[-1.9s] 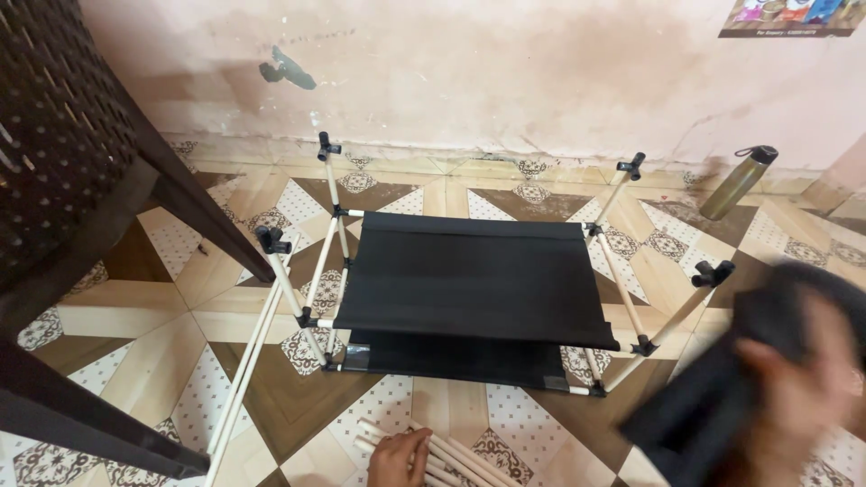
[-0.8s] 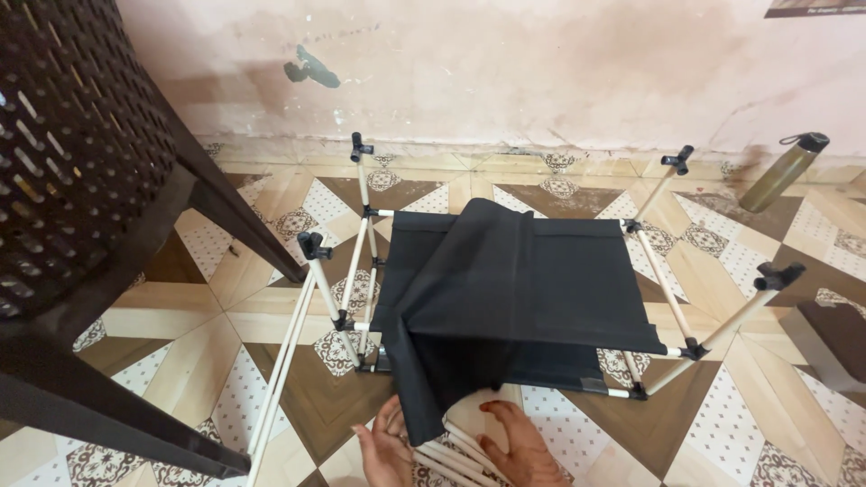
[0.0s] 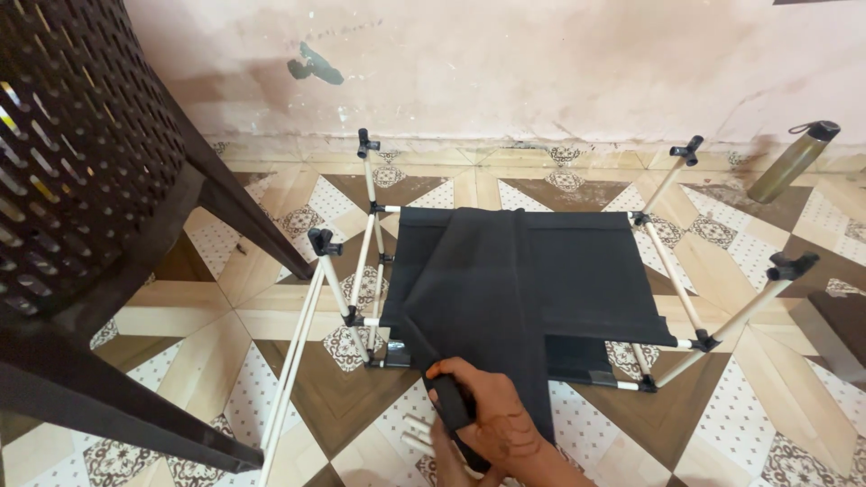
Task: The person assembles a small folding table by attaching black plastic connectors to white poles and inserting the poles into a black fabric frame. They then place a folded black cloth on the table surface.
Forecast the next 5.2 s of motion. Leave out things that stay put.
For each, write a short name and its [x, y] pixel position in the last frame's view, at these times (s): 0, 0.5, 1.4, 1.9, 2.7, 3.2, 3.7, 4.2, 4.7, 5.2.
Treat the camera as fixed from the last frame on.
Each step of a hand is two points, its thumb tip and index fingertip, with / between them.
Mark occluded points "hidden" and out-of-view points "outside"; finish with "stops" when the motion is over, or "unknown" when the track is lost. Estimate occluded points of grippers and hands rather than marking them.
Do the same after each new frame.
black fabric sheet: [476, 325] [554, 352] [570, 318] [542, 301] [510, 326] [512, 262] [499, 281] stops
long white pole: [291, 376] [291, 376] [291, 376] [291, 376] [291, 376] [291, 376] [291, 376] [291, 376] [291, 376] [313, 394]
left hand: [479, 450]/[449, 413] [388, 438]/[394, 420] [500, 292]/[486, 244] [476, 279]/[453, 245] [473, 366]/[467, 333] [462, 291]/[440, 247] [429, 420]/[409, 381] [395, 417]/[373, 397] [314, 421]/[274, 409] [315, 428]/[297, 422]
right hand: [435, 395]/[433, 373] [656, 373]/[650, 359] [646, 340]/[645, 318] [613, 382]/[614, 366] [524, 282]/[539, 264] [588, 207]/[600, 197] [610, 405]/[627, 382] [557, 426]/[563, 404] [550, 443]/[545, 422] [551, 448]/[543, 427]

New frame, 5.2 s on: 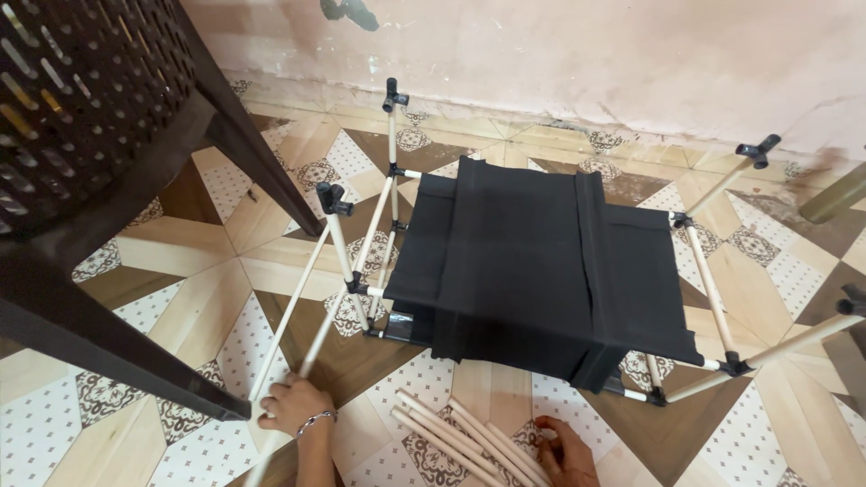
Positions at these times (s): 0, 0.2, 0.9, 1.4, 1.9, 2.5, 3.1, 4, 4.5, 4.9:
long white pole: [291, 308] [291, 308] [323, 302] [341, 313] [343, 311] [312, 255] [370, 271] [453, 348] [456, 375] [431, 387]
long white pole: [310, 358] [318, 357] [330, 323] [354, 361] [363, 362] stops
left hand: [307, 390]/[290, 380] [314, 385]/[304, 373] [329, 367]/[303, 353] [359, 400]/[344, 401] [376, 386]/[364, 402] [384, 385]/[383, 390] [420, 398]/[416, 398] [459, 411]/[454, 380] [439, 399]/[455, 375] [426, 411]/[452, 411]

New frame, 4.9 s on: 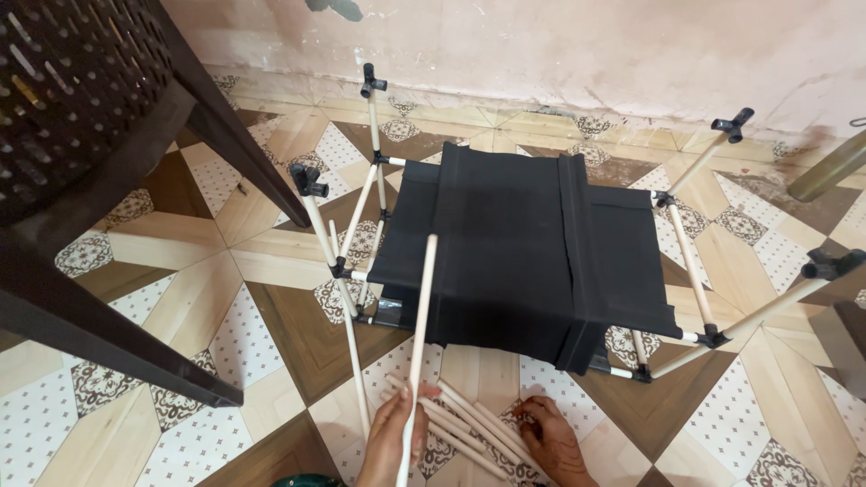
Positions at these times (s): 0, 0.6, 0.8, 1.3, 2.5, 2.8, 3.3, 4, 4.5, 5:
black fabric sheet: [510, 252] [510, 252] [510, 252] [507, 266] [503, 265] [498, 266] [500, 265] [503, 268] stops
long white pole: [415, 368] [397, 394] [398, 427] [405, 438] [419, 471] [423, 475] [419, 476] [413, 477] stops
left hand: [410, 391]/[437, 391] [380, 412]/[407, 403] [388, 425]/[404, 442] [399, 413]/[408, 380] outside outside outside [411, 453]/[430, 419] [422, 436]/[431, 435] [424, 435]/[433, 438]
right hand: [524, 426]/[518, 412] [484, 352]/[484, 338] [486, 331]/[480, 328] [477, 348]/[460, 348] [498, 342]/[519, 387] [496, 342]/[504, 377] [496, 343]/[508, 379] [491, 347]/[460, 343] [466, 354]/[440, 354] [454, 361]/[433, 364]

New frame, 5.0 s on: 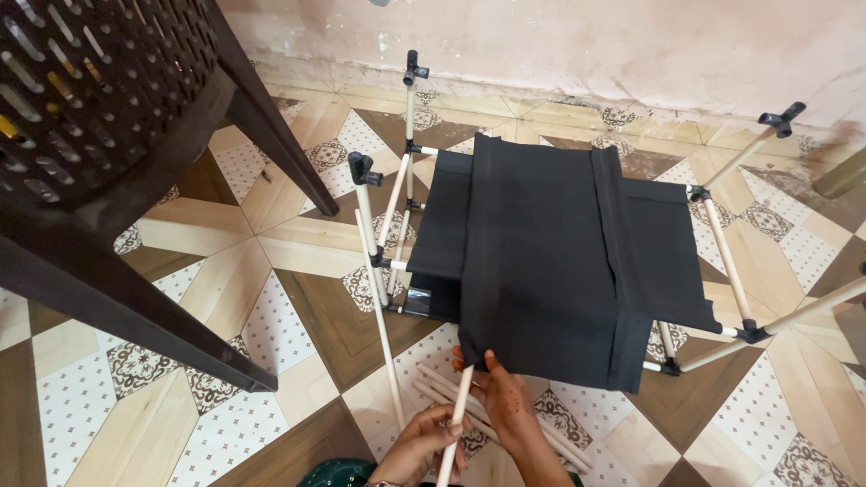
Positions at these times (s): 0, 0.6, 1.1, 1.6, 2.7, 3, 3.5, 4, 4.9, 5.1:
long white pole: [447, 464] [439, 463] [445, 463] [440, 462] [443, 445] [451, 431] [454, 410] [459, 395] [459, 373] [465, 361]
left hand: [460, 424]/[467, 427] [456, 417]/[464, 414] [462, 417]/[469, 415] [450, 406]/[464, 405] [452, 397]/[468, 408] [459, 407]/[471, 419] [465, 420]/[473, 433] [460, 416]/[471, 436] [455, 398]/[474, 411] [460, 410]/[474, 429]
right hand: [490, 351]/[467, 353] [490, 354]/[468, 355] [477, 348]/[462, 354] [468, 358]/[448, 371] [463, 367]/[436, 380] [470, 351]/[447, 367] [476, 355]/[459, 371] [475, 362]/[455, 374] [466, 367]/[445, 382] [476, 366]/[458, 375]

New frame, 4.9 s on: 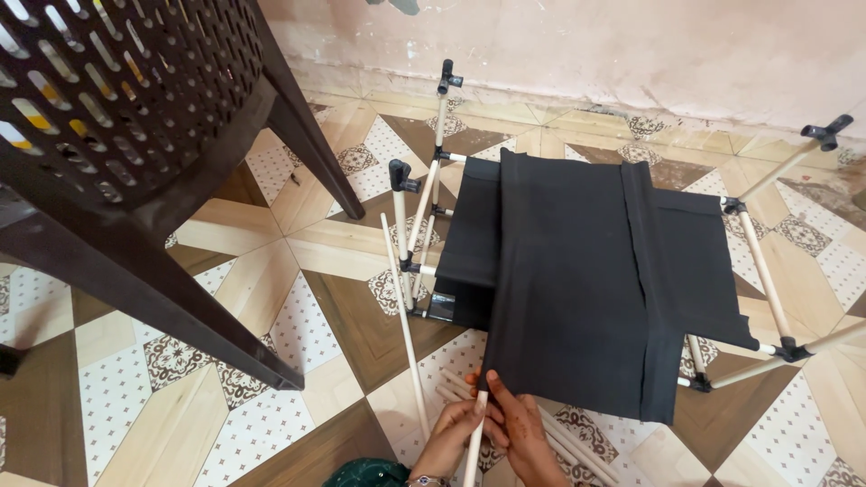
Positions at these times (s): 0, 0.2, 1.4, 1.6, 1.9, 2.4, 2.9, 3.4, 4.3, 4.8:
long white pole: [484, 379] [491, 366] [492, 345] [486, 335] [493, 332] [495, 322] [492, 318] [494, 313] [494, 301] [495, 294]
left hand: [481, 403]/[499, 417] [485, 415]/[499, 435] [482, 415]/[495, 429] [474, 399]/[493, 414] [480, 413]/[497, 425] [484, 418]/[497, 424] [480, 407]/[497, 408] [481, 406]/[497, 411] [480, 399]/[495, 407] [477, 399]/[493, 404]
right hand: [493, 372]/[471, 387] [502, 372]/[484, 380] [497, 368]/[477, 381] [488, 380]/[471, 394] [499, 367]/[481, 376] [501, 365]/[487, 374] [498, 369]/[486, 383] [500, 366]/[486, 380] [493, 372]/[478, 383] [491, 374]/[478, 386]

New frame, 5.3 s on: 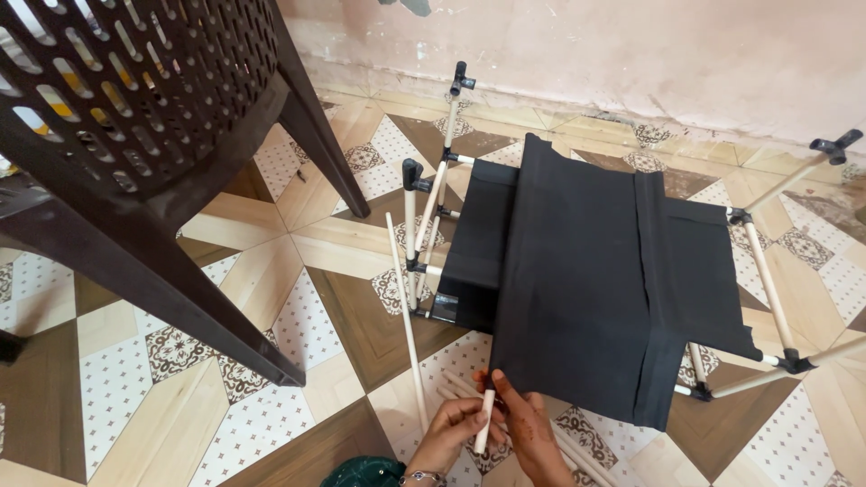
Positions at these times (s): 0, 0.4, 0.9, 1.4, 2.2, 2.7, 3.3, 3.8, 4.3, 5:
long white pole: [503, 294] [502, 286] [503, 277] [506, 276] [504, 277] [503, 277] [503, 275] [503, 272] [500, 277] [514, 277]
left hand: [483, 409]/[499, 416] [484, 406]/[500, 409] [485, 415]/[498, 399] [485, 411]/[495, 398] [479, 405]/[496, 396] [480, 404]/[496, 396] [481, 404]/[498, 392] [466, 402]/[479, 386] [478, 425]/[481, 387] [500, 415]/[495, 400]
right hand: [500, 377]/[484, 385] [495, 379]/[481, 391] [497, 379]/[482, 392] [497, 379]/[483, 393] [496, 373]/[477, 385] [500, 376]/[483, 384] [578, 391]/[579, 414] [653, 409]/[644, 414] [654, 402]/[644, 411] [649, 402]/[621, 409]

